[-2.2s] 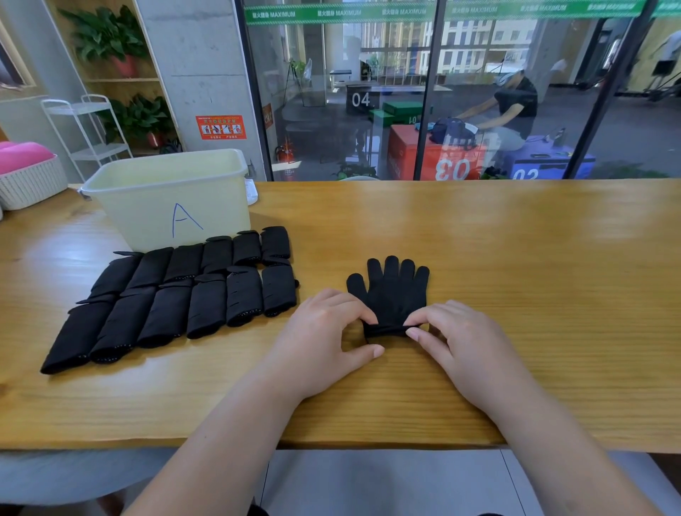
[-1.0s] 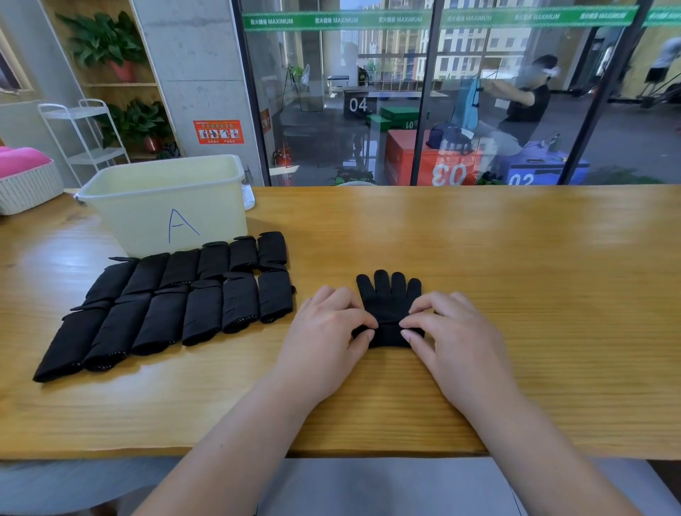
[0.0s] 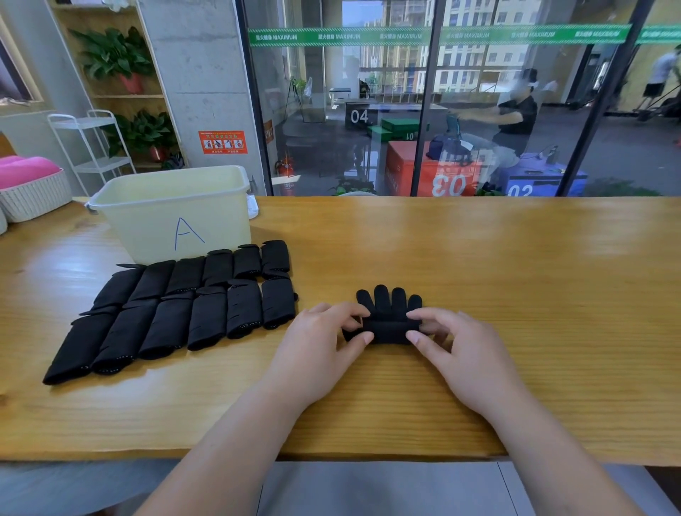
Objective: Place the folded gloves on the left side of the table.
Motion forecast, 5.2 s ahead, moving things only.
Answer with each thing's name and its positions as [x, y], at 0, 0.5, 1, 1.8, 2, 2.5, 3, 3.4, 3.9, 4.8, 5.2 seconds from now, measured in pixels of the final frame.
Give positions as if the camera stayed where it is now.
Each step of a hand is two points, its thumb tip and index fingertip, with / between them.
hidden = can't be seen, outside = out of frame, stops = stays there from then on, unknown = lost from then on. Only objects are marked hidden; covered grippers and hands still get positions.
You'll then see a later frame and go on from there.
black glove: [389, 322] [390, 324] [388, 321] [388, 330] [387, 327] [390, 317] [381, 316] [347, 304] [311, 283] stops
left hand: [369, 330]/[370, 307] [366, 321]/[373, 313] [376, 336]/[372, 310] [356, 313]/[355, 296] [364, 318]/[364, 299] [395, 360]/[385, 303] [381, 339]/[374, 294] [320, 340]/[321, 309] [269, 320]/[255, 293] [282, 331]/[262, 293] [270, 296]/[250, 272]
right hand: [411, 333]/[408, 315] [411, 328]/[411, 311] [416, 338]/[402, 316] [419, 322]/[417, 307] [416, 317]/[418, 310] [398, 337]/[396, 296] [401, 340]/[387, 299] [362, 320]/[356, 295] [314, 294]/[318, 275] [300, 304]/[306, 265] [288, 278]/[301, 253]

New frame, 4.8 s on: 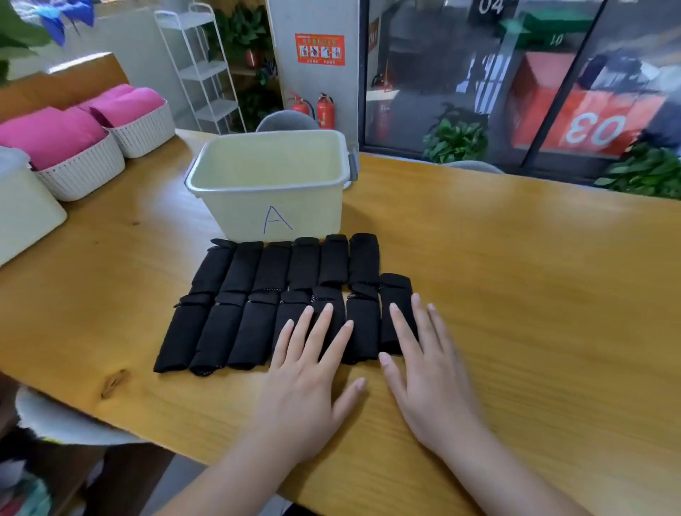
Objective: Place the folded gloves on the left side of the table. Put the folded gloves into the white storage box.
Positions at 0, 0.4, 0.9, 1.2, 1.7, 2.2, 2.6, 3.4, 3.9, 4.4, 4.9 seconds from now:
black glove: [396, 309] [396, 309] [396, 309] [396, 309] [396, 309] [396, 309] [396, 309] [396, 309] [396, 309] [399, 309] [414, 312]
white storage box marked A: [273, 184] [273, 184] [273, 184] [280, 181] [287, 188] [363, 157] [517, 208] [584, 261] stops
left hand: [362, 377]/[347, 322] [358, 354]/[337, 302] [258, 208]/[237, 183] [215, 171]/[191, 152] [210, 182]/[196, 170] [286, 148]/[263, 122] [447, 196]/[414, 166] [484, 250]/[450, 212] [363, 299]/[361, 274] [394, 301]/[383, 280] [414, 298]/[408, 299]
right hand: [387, 351]/[402, 303] [380, 331]/[399, 286] [339, 208]/[362, 188] [314, 170]/[338, 152] [347, 172]/[349, 153] [442, 163]/[444, 140] [644, 250]/[643, 215] outside [404, 301]/[389, 281] [420, 328]/[407, 300] [437, 340]/[420, 306]

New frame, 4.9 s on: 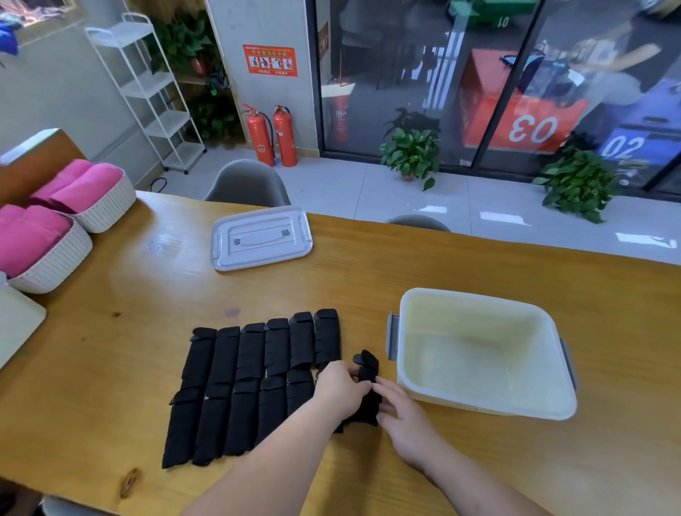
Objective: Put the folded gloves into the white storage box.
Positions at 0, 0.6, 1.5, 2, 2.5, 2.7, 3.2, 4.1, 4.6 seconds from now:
black glove: [367, 387] [338, 355] [462, 346] [415, 358] stops
black glove: [331, 411] [331, 411] [331, 411] [331, 411] [331, 411] [331, 411] [331, 411] [351, 406] [340, 395]
left hand: [366, 381]/[362, 378] [333, 350]/[328, 338] [403, 341]/[394, 315] [403, 344]/[398, 320] [402, 343]/[395, 316] [378, 341]/[368, 318] [312, 398]/[304, 374] [345, 400]/[332, 387] [332, 394]/[329, 378]
right hand: [383, 417]/[371, 385] [354, 386]/[359, 345] [473, 345]/[473, 326] [421, 355]/[422, 345] [413, 348]/[429, 337] [418, 333]/[429, 320] [333, 386]/[331, 365] [363, 415]/[359, 391] [355, 400]/[349, 373]

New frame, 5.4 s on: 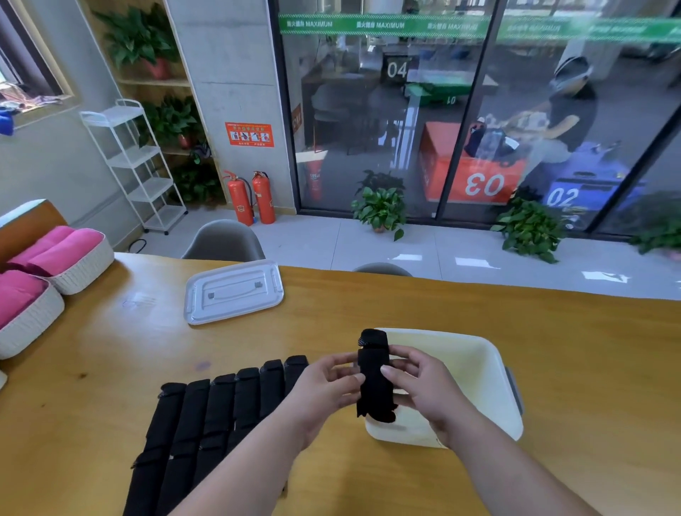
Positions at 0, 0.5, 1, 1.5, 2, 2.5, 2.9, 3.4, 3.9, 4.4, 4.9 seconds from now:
black glove: [375, 376] [440, 383] [407, 397] [403, 400] stops
black glove: [272, 436] [272, 436] [272, 436] [272, 436] [272, 436] [272, 436] [272, 457] [286, 459] [295, 451] [308, 398] [366, 357]
left hand: [363, 379]/[359, 360] [363, 382]/[358, 361] [363, 384]/[360, 367] [362, 386]/[359, 369] [347, 379]/[339, 364] [261, 441]/[252, 425] [269, 451]/[255, 428] [278, 450]/[266, 430] [292, 431]/[288, 420] [303, 370]/[300, 365] [359, 329]/[355, 324]
right hand: [387, 372]/[383, 352] [446, 381]/[445, 367] [412, 398]/[414, 385] [409, 403]/[417, 393] [394, 376]/[406, 364] [309, 388]/[310, 374] [294, 444]/[297, 411] [291, 458]/[282, 421] [306, 450]/[295, 415] [318, 399]/[307, 362] [369, 355]/[373, 318]

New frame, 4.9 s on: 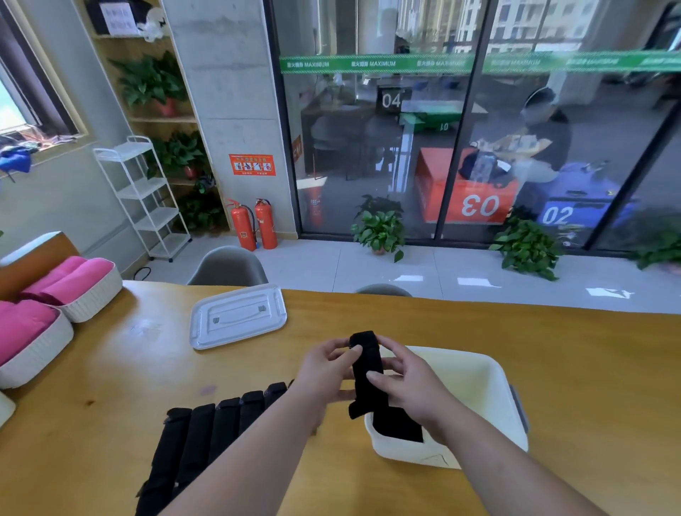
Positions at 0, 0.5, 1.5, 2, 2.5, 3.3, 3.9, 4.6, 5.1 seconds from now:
black glove: [367, 373] [432, 383] [437, 418] [421, 428] [445, 395] [421, 429] [422, 432] [411, 432] [411, 432]
left hand: [360, 347]/[356, 343] [398, 361]/[394, 352] [390, 406]/[372, 360] [391, 409]/[372, 360] [389, 412]/[370, 362] [390, 414]/[371, 361] [381, 401]/[361, 357] [273, 441]/[256, 410] [273, 414]/[272, 386]
right hand: [370, 372]/[374, 335] [435, 384]/[432, 349] [439, 418]/[435, 384] [423, 433]/[416, 397] [465, 413]/[447, 400] [428, 434]/[415, 396] [423, 423]/[415, 398] [307, 396]/[305, 377] [291, 401]/[311, 381]

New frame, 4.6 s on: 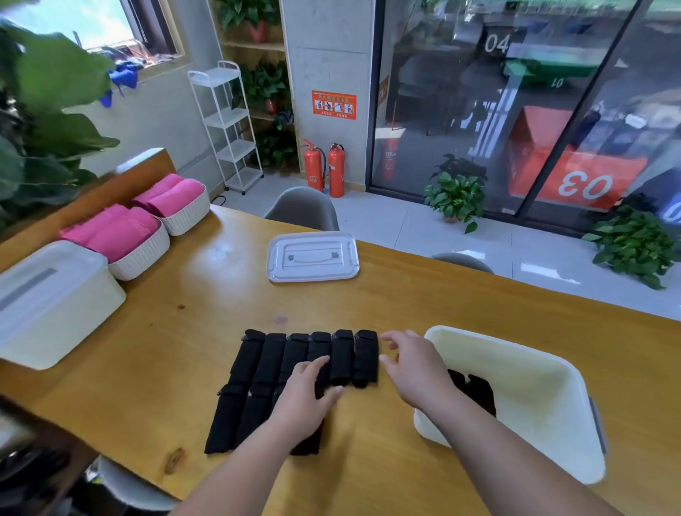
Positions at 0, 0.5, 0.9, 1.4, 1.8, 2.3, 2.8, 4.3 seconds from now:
black glove: [365, 357] [363, 355] [363, 359] [365, 327] [425, 329] [523, 384] [522, 398] [508, 423]
left hand: [342, 384]/[327, 352] [341, 359]/[342, 332] [346, 352]/[350, 333] [359, 317]/[356, 309] [420, 324]/[417, 307] [509, 385]/[507, 366] [493, 405]/[488, 384] [487, 361]/[485, 345]
right hand: [383, 352]/[381, 333] [358, 351]/[378, 336] [366, 352]/[371, 356] [369, 320]/[372, 313] [434, 325]/[436, 313] [538, 385]/[545, 369] [545, 424]/[523, 391] [482, 373]/[502, 354]

